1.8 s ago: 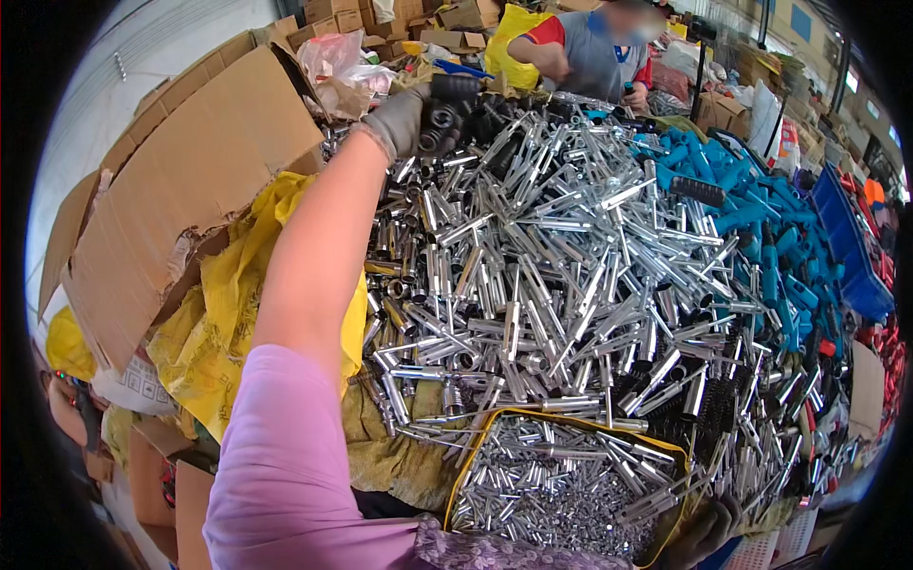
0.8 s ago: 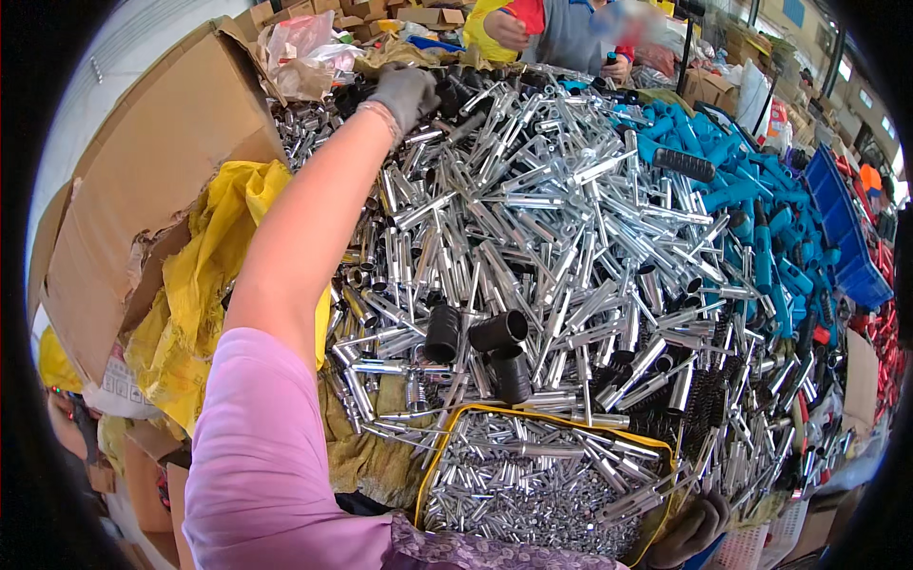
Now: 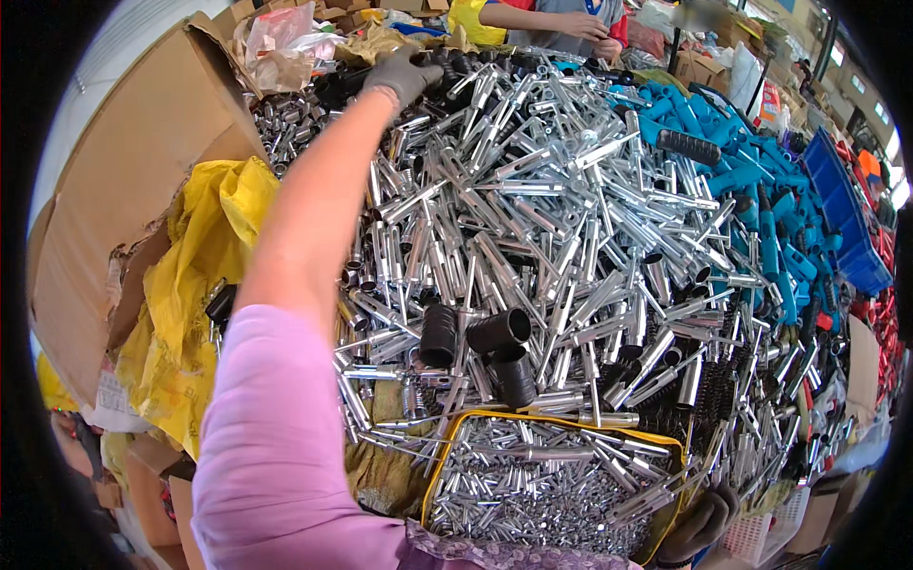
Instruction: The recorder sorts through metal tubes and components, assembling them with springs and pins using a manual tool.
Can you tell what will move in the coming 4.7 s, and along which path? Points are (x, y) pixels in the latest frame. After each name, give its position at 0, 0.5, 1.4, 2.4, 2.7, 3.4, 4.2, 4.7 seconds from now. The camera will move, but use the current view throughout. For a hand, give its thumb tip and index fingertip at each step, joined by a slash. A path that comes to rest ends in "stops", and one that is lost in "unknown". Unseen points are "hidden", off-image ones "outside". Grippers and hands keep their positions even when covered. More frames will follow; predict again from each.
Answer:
bunch of black ribbed sleeves: (425, 68) (424, 299) stops
bunch of black ribbed sleeves: hidden hidden hidden (412, 80) (548, 271) (496, 316) stops
left hand: (442, 70)/(422, 50) (370, 86)/(363, 77) (414, 86)/(408, 55) (429, 48)/(426, 36) (532, 260)/(526, 212) (354, 558)/(356, 546) (358, 417)/(336, 386) (334, 383)/(343, 363)
right hand: (711, 505)/(707, 500) (715, 497)/(718, 485) (712, 509)/(708, 503) (709, 507)/(709, 499) (711, 492)/(713, 484) (683, 466)/(687, 449) (776, 471)/(784, 454) (716, 496)/(723, 480)

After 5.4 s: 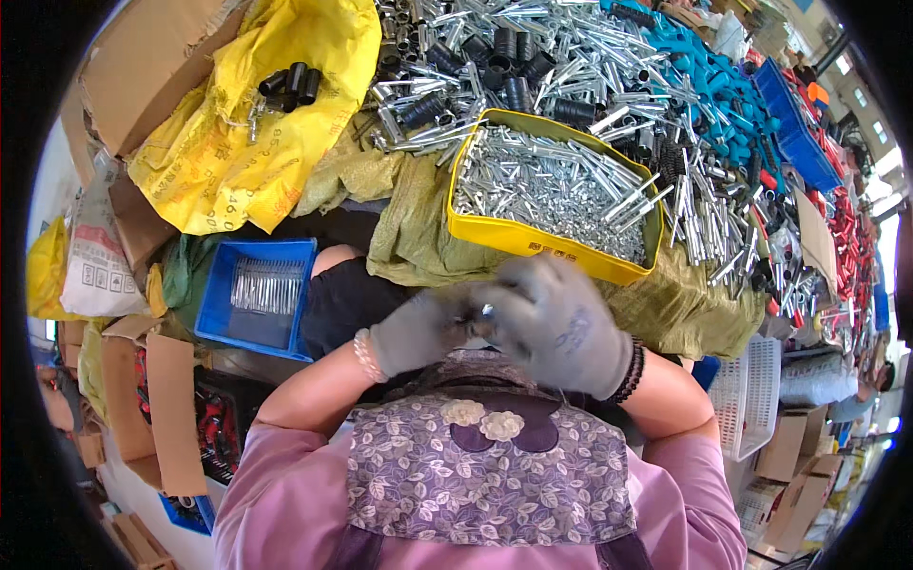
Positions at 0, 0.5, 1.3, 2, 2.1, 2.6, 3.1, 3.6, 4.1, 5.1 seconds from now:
chrome tube assembly with spring: (482, 312) (472, 336) (453, 328) (218, 286) (223, 275) (229, 275) (323, 295) (490, 354) (499, 371) (514, 356)
thin steel plunger rod: hidden hidden hidden hidden hidden hidden (354, 316) (576, 349) (557, 354) (539, 344)
left hand: (493, 328)/(503, 298) (476, 360)/(479, 329) (424, 321)/(414, 322) (229, 296)/(231, 284) (236, 281)/(237, 273) (243, 277)/(235, 276) (339, 345)/(337, 341) (471, 374)/(479, 341) (475, 368)/(479, 355) (493, 367)/(495, 362)
right hand: (508, 321)/(482, 297) (504, 264)/(503, 234) (530, 332)/(519, 313) (428, 305)/(418, 276) (460, 300)/(454, 279) (487, 307)/(484, 298) (379, 327)/(368, 290) (577, 353)/(578, 348) (544, 362)/(547, 356) (546, 337)/(549, 332)

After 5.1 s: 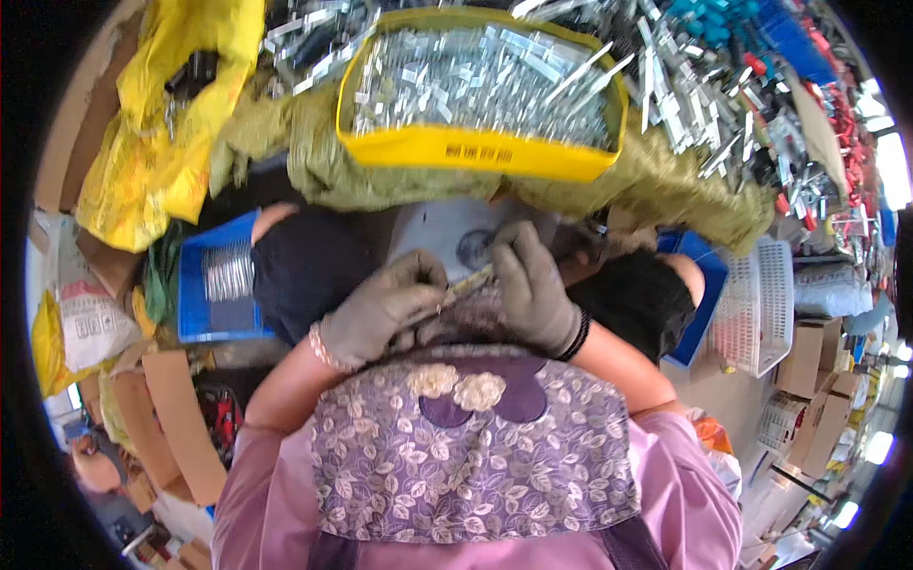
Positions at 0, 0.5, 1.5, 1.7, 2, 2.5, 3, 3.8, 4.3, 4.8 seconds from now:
chrome tube assembly with spring: (459, 289) (396, 247) (413, 264) (411, 284) (410, 315) (404, 282) (399, 248) (409, 263) (455, 261) (442, 272)
teal plastic handle housing: hidden hidden (556, 245) (533, 247) (480, 278) (441, 293) (395, 258) (400, 272) (445, 268) (435, 282)
small steel pin: hidden hidden hidden hidden hidden hidden hidden (414, 259) (441, 253) (466, 247)
left hand: (438, 306)/(440, 300) (365, 259)/(371, 261) (387, 262)/(388, 267) (383, 283)/(386, 288) (406, 295)/(409, 301) (431, 301)/(457, 283) (381, 267)/(406, 288) (394, 293)/(410, 282) (448, 282)/(443, 283) (433, 298)/(434, 301)
right hand: (494, 260)/(499, 254) (689, 19)/(687, 18) (582, 239)/(572, 212) (556, 240)/(549, 231) (499, 258)/(495, 256) (446, 280)/(452, 262) (462, 114)/(462, 99) (421, 247)/(430, 234) (483, 230)/(481, 238) (475, 235)/(476, 233)

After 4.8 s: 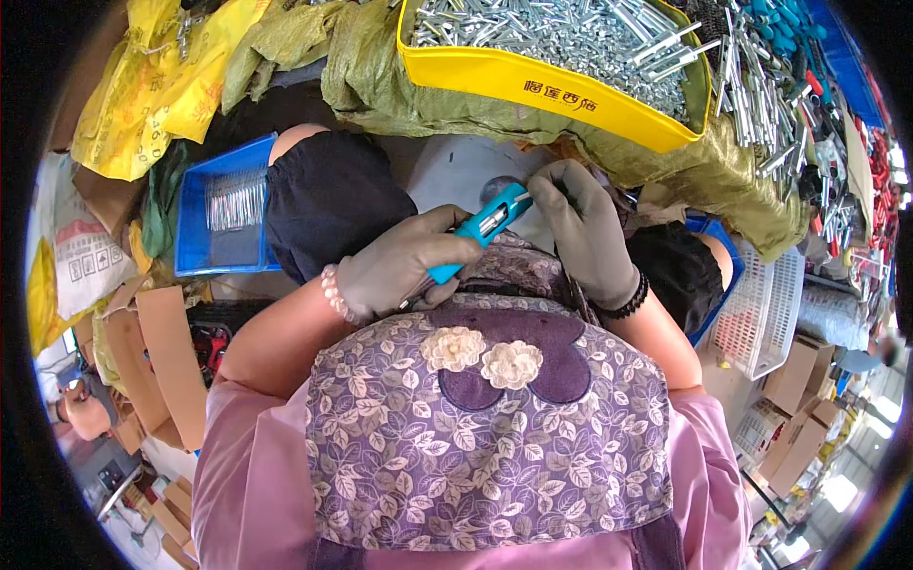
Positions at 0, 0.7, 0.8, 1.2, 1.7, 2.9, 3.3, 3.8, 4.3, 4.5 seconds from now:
chrome tube assembly with spring: (492, 221) (490, 229) (492, 230) (497, 236) (498, 237) hidden hidden (496, 234) stops
teal plastic handle housing: (482, 231) (482, 236) (483, 237) (488, 243) (487, 244) (483, 243) (480, 253) (482, 243) stops
small steel pin: (524, 197) (538, 210) (542, 210) (541, 214) (505, 242) (498, 246) (496, 245) (493, 244) (494, 246) (545, 191)
left hand: (481, 250)/(476, 252) (474, 255)/(473, 257) (475, 257)/(475, 259) (482, 260)/(488, 255) (480, 263)/(488, 261) (482, 274)/(489, 250) stops
right hand: (538, 185)/(534, 183) (554, 198)/(546, 206) (560, 200)/(552, 206) (558, 203)/(553, 208) (514, 244)/(526, 232) (504, 269)/(512, 255) (516, 269)/(510, 251) (499, 259)/(508, 247) (501, 260)/(513, 242) (551, 203)/(555, 198)

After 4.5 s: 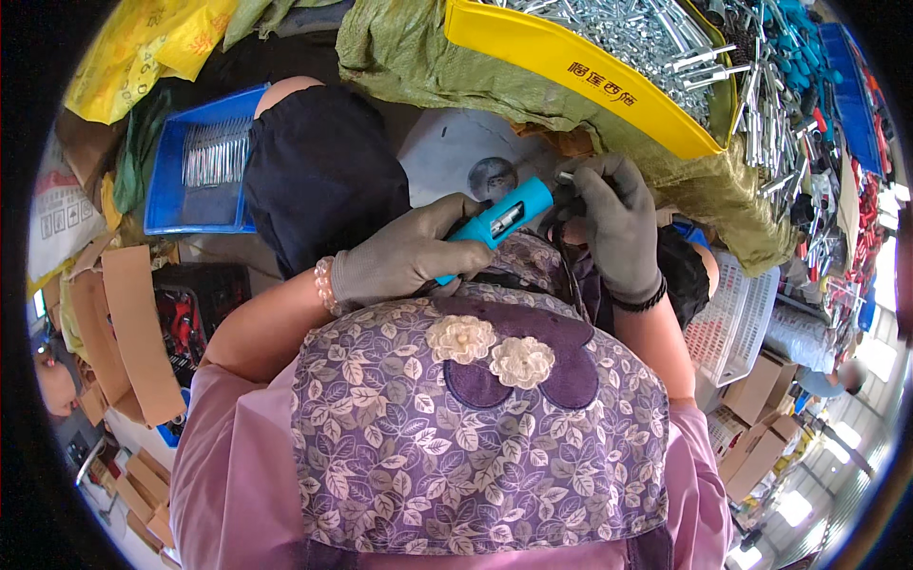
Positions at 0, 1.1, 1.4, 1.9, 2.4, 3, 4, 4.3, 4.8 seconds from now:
chrome tube assembly with spring: (506, 219) (528, 256) (522, 247) (515, 234) (508, 242) (518, 242) stops
teal plastic handle housing: (498, 224) (518, 258) (512, 250) (504, 240) (494, 247) (497, 250) (504, 237) (490, 250) (507, 240)
small steel pin: (566, 177) (587, 223) (592, 235) (564, 247) (547, 246) (527, 246) hidden hidden (584, 216)
left hand: (490, 259)/(485, 237) (507, 288)/(511, 262) (499, 280)/(499, 255) (494, 268)/(495, 247) (494, 272)/(490, 254) (501, 278)/(502, 262) (496, 268)/(506, 240) (498, 279)/(513, 220) (490, 280)/(507, 231)
right hand: (571, 190)/(575, 186) (580, 242)/(569, 237) (597, 235)/(580, 215) (574, 265)/(571, 248) (539, 240)/(543, 230) (517, 251)/(537, 244) (527, 253)/(537, 238) (521, 257)/(526, 238) (597, 210)/(591, 203)

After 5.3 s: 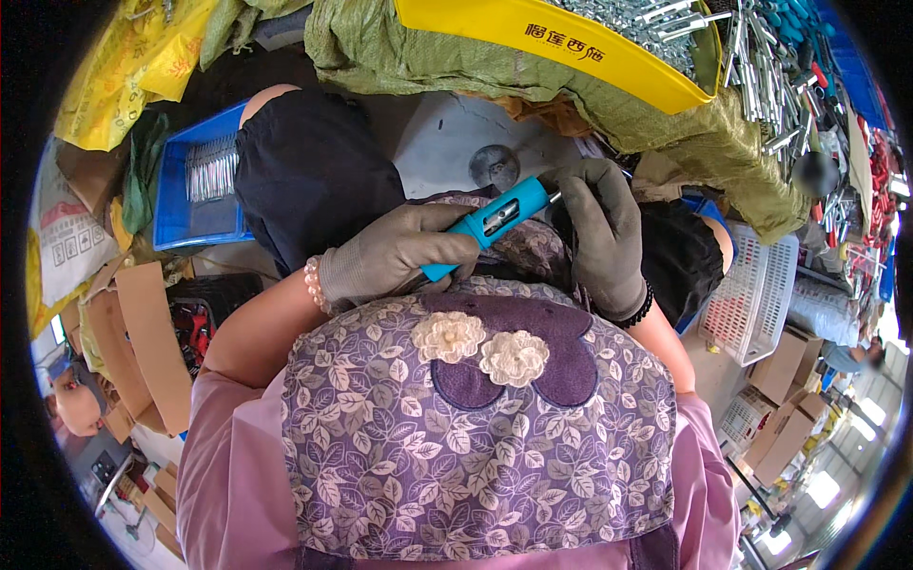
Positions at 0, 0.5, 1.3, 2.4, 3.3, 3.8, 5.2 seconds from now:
chrome tube assembly with spring: (501, 217) (500, 217) (488, 218) (473, 182) (483, 209) (483, 204) (486, 187)
teal plastic handle housing: (491, 224) (490, 225) (482, 223) (599, 121) (612, 5) stops
small steel pin: (553, 197) (551, 202) (545, 213) hidden hidden hidden hidden
left hand: (476, 249)/(491, 236) (480, 245)/(492, 236) (466, 269)/(472, 228) (474, 234)/(482, 192) (450, 233)/(463, 207) (455, 220)/(472, 204) (451, 201)/(461, 182)
right hand: (572, 186)/(562, 182) (567, 188)/(559, 184) (560, 200)/(551, 197) (676, 92)/(655, 87) (546, 193)/(531, 187) (542, 184)/(525, 187) (539, 173)/(532, 172)

